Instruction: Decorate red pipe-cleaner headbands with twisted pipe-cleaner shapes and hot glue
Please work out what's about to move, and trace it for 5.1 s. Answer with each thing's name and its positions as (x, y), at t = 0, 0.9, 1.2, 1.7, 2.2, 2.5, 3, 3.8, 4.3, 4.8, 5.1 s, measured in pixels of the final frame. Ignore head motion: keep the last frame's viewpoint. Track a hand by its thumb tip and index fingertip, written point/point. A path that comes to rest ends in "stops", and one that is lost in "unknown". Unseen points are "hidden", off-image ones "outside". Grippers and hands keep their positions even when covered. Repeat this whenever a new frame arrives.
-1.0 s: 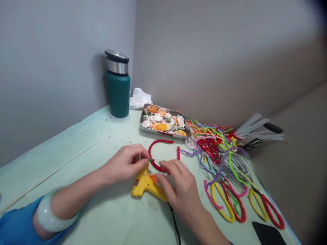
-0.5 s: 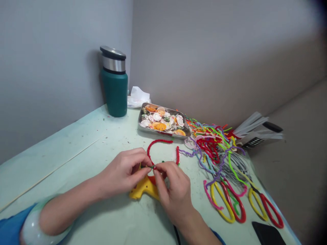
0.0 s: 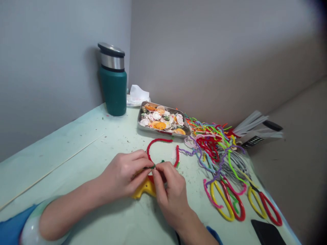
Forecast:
scissors with red and yellow handles: (260, 198) (260, 198) (260, 198) (259, 196) (231, 194) (201, 192) (180, 195) (180, 197) (186, 202) (283, 200) (265, 201)
small green pipe-cleaner piece: (154, 166) (161, 181) (180, 197) (178, 178) (172, 173) (169, 170) (169, 173) (169, 172) (171, 174) (171, 175) (176, 179)
left hand: (147, 169)/(155, 169) (160, 183)/(157, 192) (183, 201)/(173, 205) (183, 183)/(173, 183) (176, 171)/(169, 177) (172, 169)/(166, 176) (169, 174)/(171, 177) (168, 173)/(167, 180) (172, 176)/(171, 180) (174, 176)/(170, 178) (183, 181)/(173, 185)
right hand: (157, 173)/(153, 174) (164, 186)/(162, 189) (219, 194)/(215, 198) (262, 199)/(266, 197) unknown

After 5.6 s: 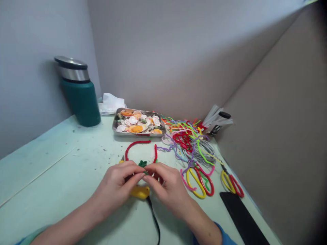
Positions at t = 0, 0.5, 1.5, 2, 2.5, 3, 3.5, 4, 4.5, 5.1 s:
small green pipe-cleaner piece: (146, 173) (146, 175) (145, 176) (148, 177) (150, 173) (146, 177) (143, 181) (142, 176) (142, 177) (141, 181)
left hand: (142, 173)/(147, 176) (145, 171)/(142, 186) (147, 175)/(143, 184) (146, 174)/(144, 178) (144, 172)/(144, 171) (145, 172)/(143, 178) (143, 176)/(145, 182) (142, 167)/(141, 172) (144, 167)/(141, 173) (144, 170)/(141, 177)
right hand: (147, 177)/(143, 173) (149, 176)/(147, 181) (149, 178)/(146, 178) (151, 177)/(150, 178) (156, 172)/(156, 172) (151, 175)/(150, 176) (142, 181)/(147, 184) (147, 178)/(147, 177) (147, 183)/(144, 180) (147, 184)/(143, 187)

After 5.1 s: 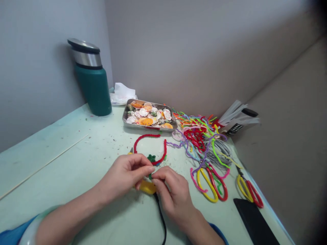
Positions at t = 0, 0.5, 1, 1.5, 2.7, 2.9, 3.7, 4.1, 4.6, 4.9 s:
small green pipe-cleaner piece: (151, 176) (156, 169) (155, 169) (156, 172) (156, 171) (157, 170) (154, 171) (155, 171) (157, 168) (157, 167)
left hand: (155, 166)/(151, 172) (151, 166)/(155, 170) (149, 168)/(153, 172) (153, 171)/(154, 177) (155, 171)/(155, 175) (158, 171)/(156, 172) (152, 170)/(156, 171) stops
right hand: (157, 181)/(153, 183) (163, 169)/(158, 170) (160, 174)/(155, 174) (161, 174)/(158, 178) (159, 173)/(159, 180) (159, 173)/(160, 179) (158, 174)/(155, 177) (157, 170)/(158, 174) stops

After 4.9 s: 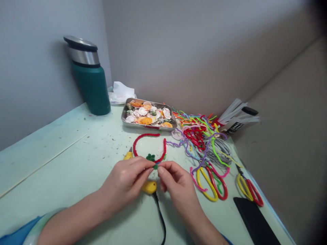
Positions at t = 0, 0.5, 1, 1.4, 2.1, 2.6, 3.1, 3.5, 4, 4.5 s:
small green pipe-cleaner piece: (156, 167) (156, 168) (156, 170) (155, 173) (153, 171) (153, 170) (153, 173) (153, 174) (156, 170) (156, 169)
left hand: (150, 170)/(156, 169) (148, 172)/(157, 170) (154, 169)/(155, 172) (156, 171)/(153, 180) (153, 169)/(151, 177) (149, 170)/(149, 178) (149, 171)/(149, 179) (151, 170)/(150, 175) (156, 169)/(151, 175) (157, 167)/(154, 170)
right hand: (157, 168)/(156, 172) (157, 169)/(158, 177) (158, 171)/(158, 175) (159, 175)/(157, 181) (158, 174)/(153, 174) (157, 176)/(154, 180) (158, 176)/(155, 181) (157, 176)/(157, 181) (157, 172)/(156, 175) (157, 170)/(157, 176)

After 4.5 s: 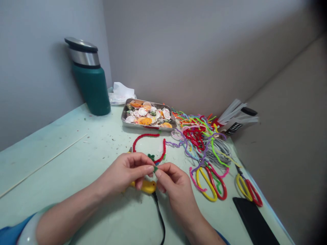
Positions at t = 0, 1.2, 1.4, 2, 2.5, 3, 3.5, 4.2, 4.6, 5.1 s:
small green pipe-cleaner piece: (155, 169) (155, 168) (155, 168) (154, 169) (154, 167) (154, 168) (154, 172) (153, 177) (154, 174) (153, 168)
left hand: (156, 167)/(154, 170) (156, 166)/(153, 169) (156, 167)/(153, 170) (156, 167)/(152, 172) (155, 166)/(152, 169) (155, 165)/(152, 172) (156, 167)/(154, 175) (157, 175)/(150, 184) (157, 170)/(152, 180) (156, 167)/(151, 175)
right hand: (156, 170)/(156, 176) (158, 167)/(158, 174) (157, 167)/(157, 174) (157, 168)/(156, 176) (156, 169)/(156, 175) (157, 169)/(156, 175) (157, 176)/(154, 172) (156, 184)/(153, 182) (157, 178)/(153, 177) (157, 174)/(155, 177)

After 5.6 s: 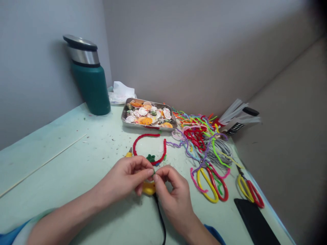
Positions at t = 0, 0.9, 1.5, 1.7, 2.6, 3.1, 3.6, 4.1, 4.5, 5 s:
yellow hot glue gun: (147, 189) (147, 189) (147, 189) (147, 189) (129, 183) (145, 162) (184, 158) (175, 169) (172, 172) (172, 172)
small green pipe-cleaner piece: (154, 172) (155, 176) (155, 178) (156, 175) (143, 155) (105, 122) (137, 148) (140, 150) stops
left hand: (158, 170)/(153, 174) (157, 175)/(151, 178) (156, 177)/(152, 180) (156, 175)/(153, 177) (141, 154)/(144, 153) (108, 126)/(106, 123) (137, 146)/(137, 150) (140, 148)/(139, 154) stops
right hand: (157, 178)/(155, 182) (157, 182)/(157, 185) (157, 180)/(156, 184) (158, 179)/(157, 183) (136, 200)/(144, 183) (155, 179)/(151, 178) (170, 174)/(171, 186) (167, 185)/(159, 179) (164, 188)/(156, 182) (164, 187)/(157, 181)

